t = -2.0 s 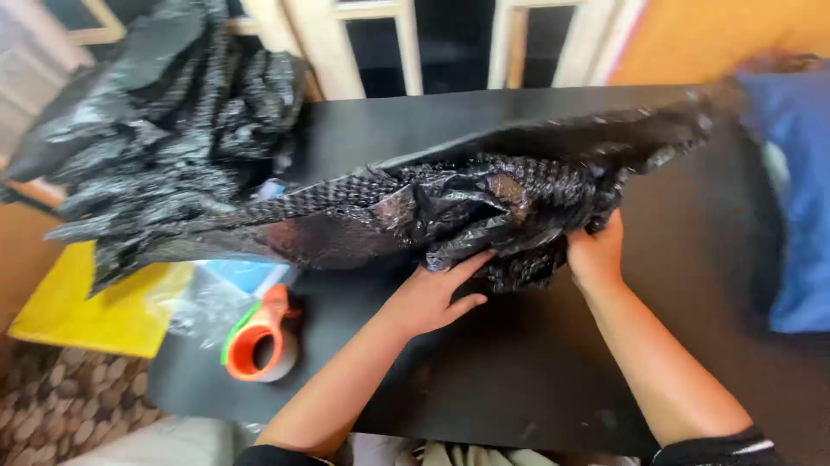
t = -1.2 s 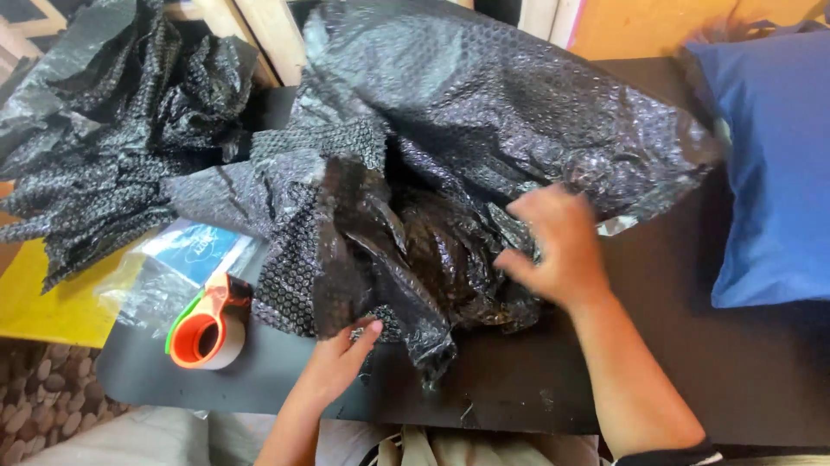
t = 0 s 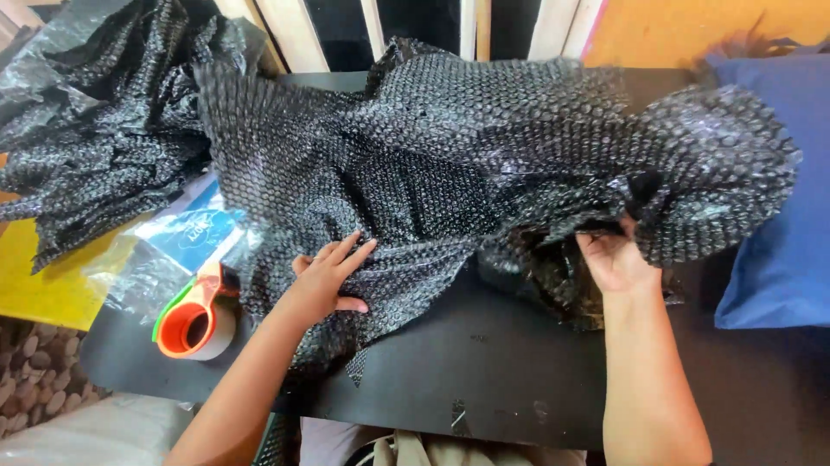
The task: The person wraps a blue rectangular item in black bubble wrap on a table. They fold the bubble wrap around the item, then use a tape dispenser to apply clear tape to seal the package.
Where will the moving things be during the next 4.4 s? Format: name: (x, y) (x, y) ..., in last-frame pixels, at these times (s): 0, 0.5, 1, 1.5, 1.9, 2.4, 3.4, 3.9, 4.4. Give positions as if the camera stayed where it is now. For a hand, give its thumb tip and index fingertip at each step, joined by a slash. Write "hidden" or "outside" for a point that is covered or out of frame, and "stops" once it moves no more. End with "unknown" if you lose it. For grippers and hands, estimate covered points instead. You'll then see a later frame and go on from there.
black bubble wrap sheet: (460, 181) (489, 206) (471, 210) (407, 246) (375, 268) (366, 249) (382, 156) (412, 149) (417, 164)
left hand: (364, 312)/(371, 242) (296, 267)/(287, 231) (96, 234)/(111, 198) (143, 273)/(88, 253) (63, 175)/(113, 202) (256, 149)/(225, 133) (566, 29)/outside (572, 164)/(586, 158) (620, 187)/(606, 141)
right hand: (624, 209)/(620, 199) (757, 228)/(752, 185) outside (681, 245)/(685, 237) (645, 263)/(645, 247) (655, 230)/(650, 230) (626, 255)/(632, 300) (636, 230)/(637, 212) (606, 265)/(592, 252)

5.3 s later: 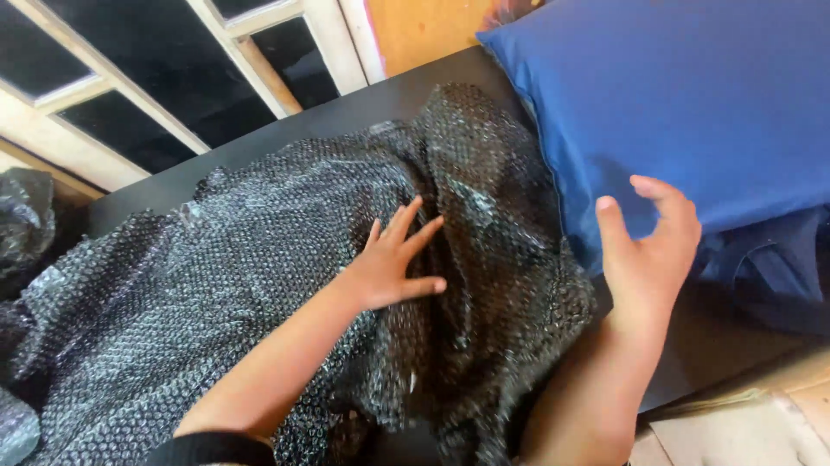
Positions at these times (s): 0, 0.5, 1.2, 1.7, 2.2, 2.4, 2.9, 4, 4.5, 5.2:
black bubble wrap sheet: (285, 278) (298, 309) (289, 322) (292, 336) (303, 346) (274, 342) (257, 348) (257, 393) stops
blue rectangular fabric bag: (687, 110) (676, 98) (709, 130) (526, 205) (500, 215) (496, 212) (499, 210) (495, 212) (493, 213) (141, 397)
left hand: (445, 282)/(440, 215) (389, 390)/(372, 305) (526, 335)/(512, 268) (130, 361)/(51, 321) (42, 349)/(54, 339) outside outside (252, 301)/(223, 272) (416, 287)/(388, 235) outside
right hand: (609, 205)/(632, 185) (622, 180)/(638, 177) (487, 100)/(493, 117) (421, 308)/(435, 297) (433, 304)/(454, 301) stops

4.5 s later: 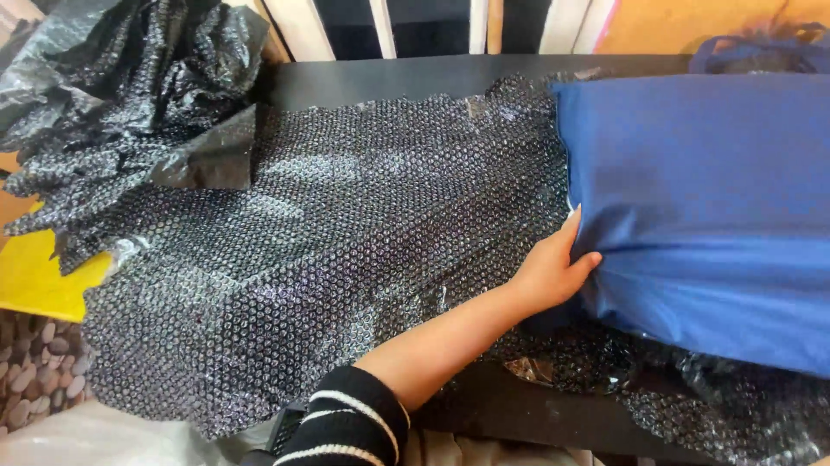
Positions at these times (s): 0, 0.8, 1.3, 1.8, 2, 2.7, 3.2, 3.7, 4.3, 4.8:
black bubble wrap sheet: (396, 246) (396, 246) (684, 286) (683, 261) (683, 276) (801, 252) outside (316, 258) stops
blue rectangular fabric bag: (726, 220) (368, 243) (384, 239) (378, 238) (377, 235) (425, 247) (565, 236) (595, 198) (600, 202) (590, 213)
left hand: (600, 254)/(584, 199) (185, 297)/(141, 259) (369, 327)/(381, 294) (268, 274)/(289, 253) (283, 300)/(304, 283) (340, 323)/(363, 313) (513, 321)/(527, 306) (533, 289)/(515, 243) (378, 237)/(371, 233) (362, 268)/(359, 257)

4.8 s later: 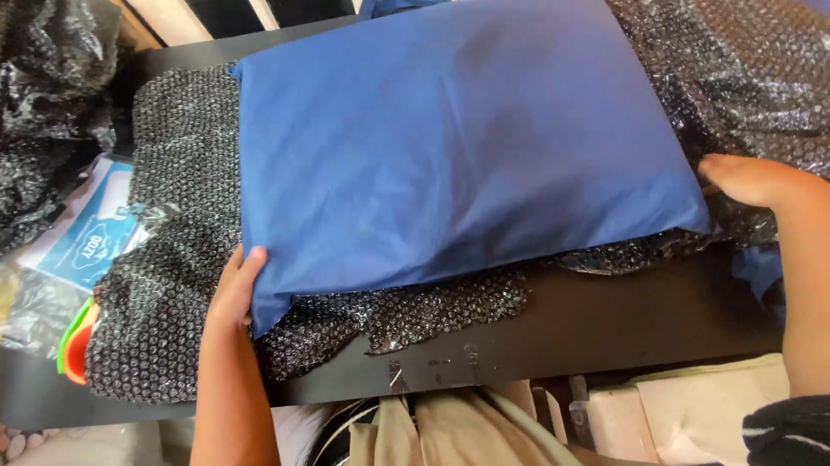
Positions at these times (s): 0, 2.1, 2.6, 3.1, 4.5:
black bubble wrap sheet: (182, 246) (198, 264) (174, 268) (239, 229) (318, 167)
blue rectangular fabric bag: (454, 149) (463, 134) stops
left hand: (253, 248)/(261, 241) (131, 351)/(108, 351) (83, 361)/(81, 329) (339, 261)/(331, 197) (239, 27)/(250, 31)

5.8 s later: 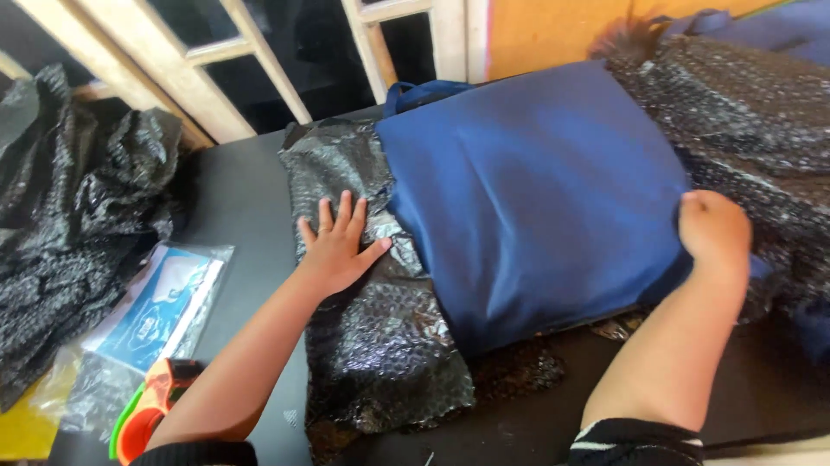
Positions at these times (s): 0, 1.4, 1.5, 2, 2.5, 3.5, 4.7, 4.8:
black bubble wrap sheet: (376, 304) (644, 223) (594, 169) (397, 222) (398, 232) (392, 263) (433, 289) (429, 289)
blue rectangular fabric bag: (525, 214) (414, 230) (419, 232) hidden hidden hidden (355, 126) (355, 126)
left hand: (393, 240)/(362, 200) (312, 243)/(262, 215) (315, 240)/(266, 214) (256, 234)/(250, 230) (267, 237)/(253, 220) (266, 246)/(263, 223) (284, 325)/(288, 287) (285, 328)/(287, 288)

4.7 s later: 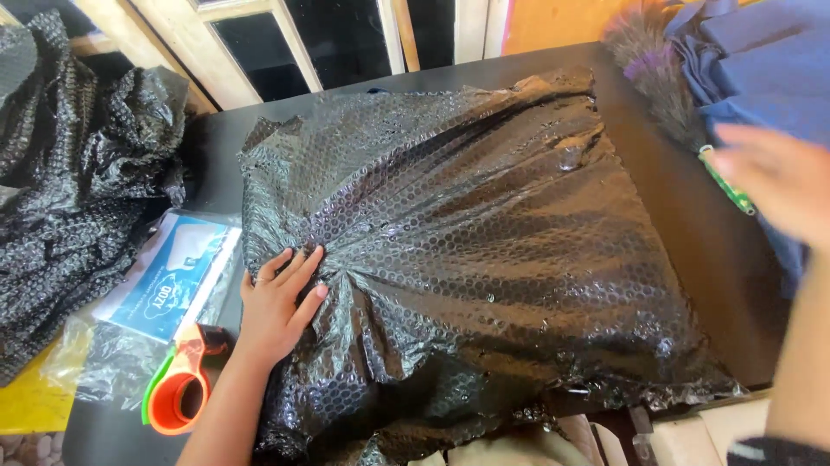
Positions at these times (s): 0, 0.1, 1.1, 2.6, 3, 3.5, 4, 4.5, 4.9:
black bubble wrap sheet: (467, 252) (462, 252) (415, 242) (438, 235) (437, 227) (437, 240) (436, 245) (443, 253) (444, 271)
left hand: (322, 287)/(321, 251) (323, 290)/(320, 253) (318, 286)/(318, 254) (313, 299)/(312, 260) (293, 311)/(290, 259) (218, 288)/(221, 238) (320, 325)/(284, 252) (309, 342)/(290, 254) (302, 317)/(290, 253)
right hand: (714, 167)/(718, 136) (658, 111)/(664, 84) (465, 56)/(477, 41) (316, 268)/(298, 242) (284, 239)/(255, 210) (292, 313)/(279, 243) (294, 334)/(284, 249) (418, 461)/(408, 407) (386, 456)/(391, 451)

